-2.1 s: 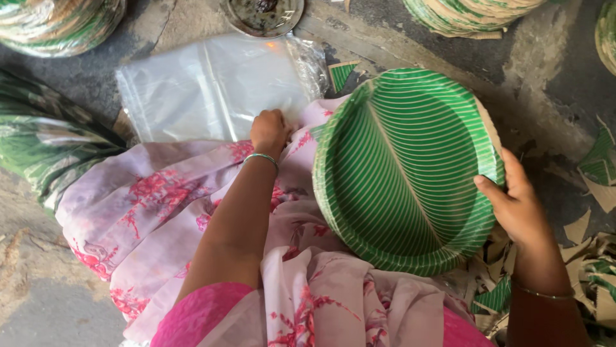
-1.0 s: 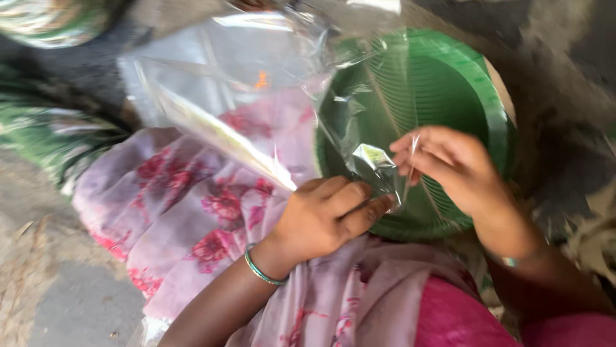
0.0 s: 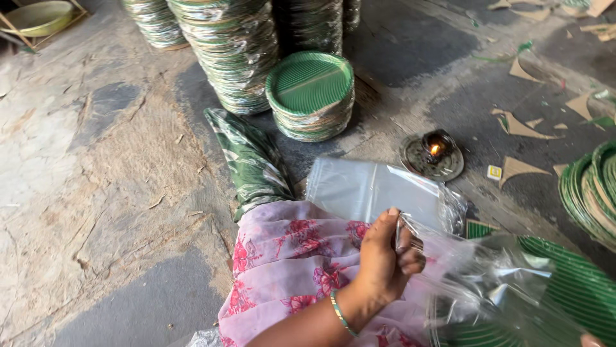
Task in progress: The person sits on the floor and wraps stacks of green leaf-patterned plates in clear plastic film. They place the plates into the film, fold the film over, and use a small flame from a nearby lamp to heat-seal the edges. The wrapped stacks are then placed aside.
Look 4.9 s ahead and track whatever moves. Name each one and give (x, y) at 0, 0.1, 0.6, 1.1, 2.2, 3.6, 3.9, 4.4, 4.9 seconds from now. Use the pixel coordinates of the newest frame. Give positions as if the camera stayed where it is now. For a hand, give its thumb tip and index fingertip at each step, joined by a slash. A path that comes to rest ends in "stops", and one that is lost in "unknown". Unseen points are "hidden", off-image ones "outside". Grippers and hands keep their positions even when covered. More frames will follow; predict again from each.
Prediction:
stack of green leaf-patterned plates: (529, 299) (529, 299) (529, 299) (529, 299) outside (392, 213) (349, 146) (356, 165) (369, 165)
clear plastic bag: (486, 280) (496, 278) (500, 245) (529, 245) (547, 321) (379, 227) (352, 172) (355, 193) (362, 195)
left hand: (398, 221)/(405, 238) (417, 237)/(423, 244) (404, 245)/(401, 226) (447, 290)/(441, 246) outside/(406, 324) (287, 169)/(282, 170) (268, 182)/(270, 177) (327, 199)/(294, 201) (326, 214)/(327, 225)
right hand: (523, 313)/(532, 305) (525, 303)/(534, 296) (547, 296)/(553, 295) unknown

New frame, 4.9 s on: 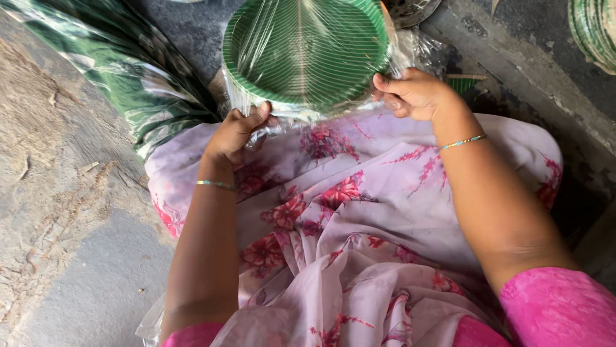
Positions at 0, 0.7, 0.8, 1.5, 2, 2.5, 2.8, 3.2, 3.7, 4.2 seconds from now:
stack of green leaf-patterned plates: (306, 53) (341, 37) outside (344, 71) (345, 74) (348, 78) (370, 86) (364, 83) (344, 72) (340, 73)
clear plastic bag: (306, 63) (315, 75) outside (343, 74) (343, 76) (341, 83) (363, 91) (356, 77) (343, 73) (339, 74)
left hand: (265, 105)/(271, 115) (199, 4)/(191, 8) (197, 6)/(193, 5) outside outside outside/(275, 5) (310, 24)/(311, 24) outside/(261, 14) (296, 98)/(277, 97) (287, 92)/(267, 87)
right hand: (373, 78)/(379, 94) outside outside (401, 1)/outside outside (395, 66)/(370, 39) (367, 54)/(365, 23) (381, 19)/(386, 12) (406, 1)/(405, 1) (400, 6)/(400, 8)

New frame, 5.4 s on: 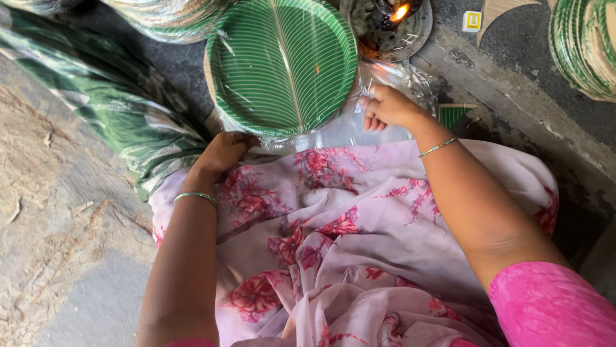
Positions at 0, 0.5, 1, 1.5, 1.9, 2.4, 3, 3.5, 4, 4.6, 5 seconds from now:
stack of green leaf-patterned plates: (281, 66) (346, 144) (308, 75) (340, 103) (329, 103) (355, 139) (346, 109) (315, 108) outside outside hidden
clear plastic bag: (287, 77) (346, 144) (308, 70) (340, 103) (329, 103) (356, 134) (346, 109) (315, 108) outside outside hidden
left hand: (247, 143)/(253, 143) (159, 103)/(148, 104) (183, 31)/(185, 42) (265, 47)/(263, 58) (249, 39)/(251, 52) (342, 51)/(339, 47) (289, 132)/(275, 128) (253, 115)/(227, 90) outside (301, 124)/(296, 91) (401, 157)/(409, 126)
right hand: (362, 101)/(362, 105) (478, 16)/(476, 45) (414, 33)/(410, 40) (399, 34)/(396, 26) (390, 40)/(394, 27) (367, 81)/(365, 70) (401, 35)/(397, 37) (392, 57)/(385, 50) outside (356, 111)/(347, 92) (606, 191)/outside

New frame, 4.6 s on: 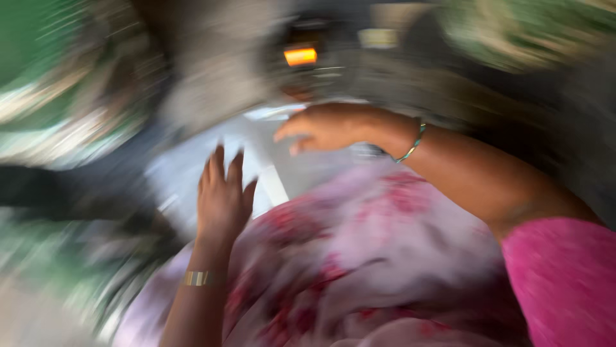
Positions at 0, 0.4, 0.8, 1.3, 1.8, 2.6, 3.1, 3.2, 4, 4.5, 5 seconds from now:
stack of green leaf-patterned plates: hidden hidden outside outside (428, 226) (308, 298) (277, 297) (274, 295) (301, 263) (354, 230) (516, 227)
left hand: (252, 179)/(235, 151) (360, 172)/(356, 141) (371, 134)/(358, 129) (385, 148)/(387, 119) (256, 195)/(276, 183) (286, 219)/(299, 202) (274, 231)/(286, 216) (273, 231)/(286, 216) (284, 214)/(299, 200) (280, 216)/(285, 204) (299, 160)/(291, 159)
right hand: (300, 150)/(285, 133) (545, 134)/(573, 112) (576, 128)/(606, 112) (611, 195)/outside (498, 288)/(494, 284) outside/(458, 336) outside/(421, 337) outside/(420, 333) outside/(404, 317) (490, 330)/(471, 224) (600, 263)/(605, 225)

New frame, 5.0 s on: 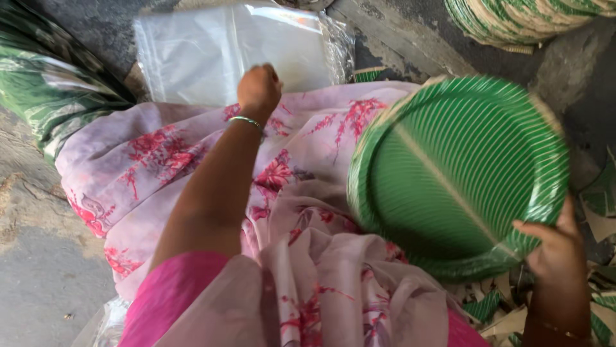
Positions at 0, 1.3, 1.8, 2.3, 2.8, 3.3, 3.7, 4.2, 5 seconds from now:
stack of green leaf-patterned plates: (460, 178) (444, 172) (457, 162) (457, 162) (457, 162) (457, 162) (457, 162) (457, 162) (421, 180)
clear plastic bag: (241, 56) (246, 56) (270, 102) (351, 164) (361, 167) (387, 157) (398, 145) (419, 192) (432, 136)
left hand: (286, 81)/(279, 79) (212, 57)/(220, 54) (347, 175)/(350, 164) (418, 240)/(408, 196) (423, 225)/(415, 198) (287, 101)/(307, 116) (419, 215)/(419, 171) (321, 248)/(340, 215) (329, 208)/(320, 200)
right hand: (518, 226)/(531, 191) (506, 196)/(536, 150) (495, 188)/(483, 167) (426, 192)/(423, 194) (418, 210)/(432, 210) (475, 173)/(505, 204) (476, 137)/(482, 135) (584, 173)/(577, 166) (514, 208)/(503, 195)

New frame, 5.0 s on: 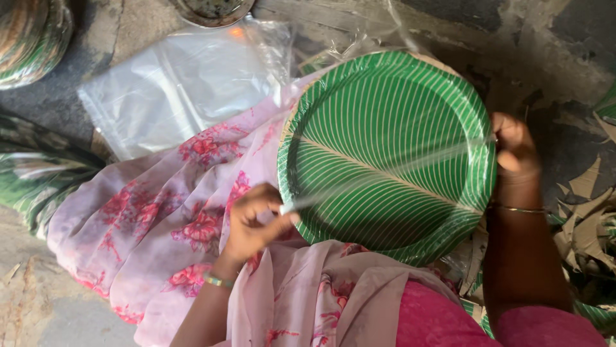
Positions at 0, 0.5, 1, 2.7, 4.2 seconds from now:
stack of green leaf-patterned plates: (387, 159) (201, 155) (94, 94) (50, 29) (223, 96)
clear plastic bag: (385, 111) (200, 149) (102, 99) (47, 35) (220, 97)
left hand: (296, 218)/(284, 213) (15, 241)/outside (31, 197)/(25, 194) outside (137, 50)/(135, 58)
right hand: (501, 156)/(489, 144) (370, 23)/(383, 21) (246, 51)/(237, 40) (207, 16)/(209, 12) (224, 3)/outside

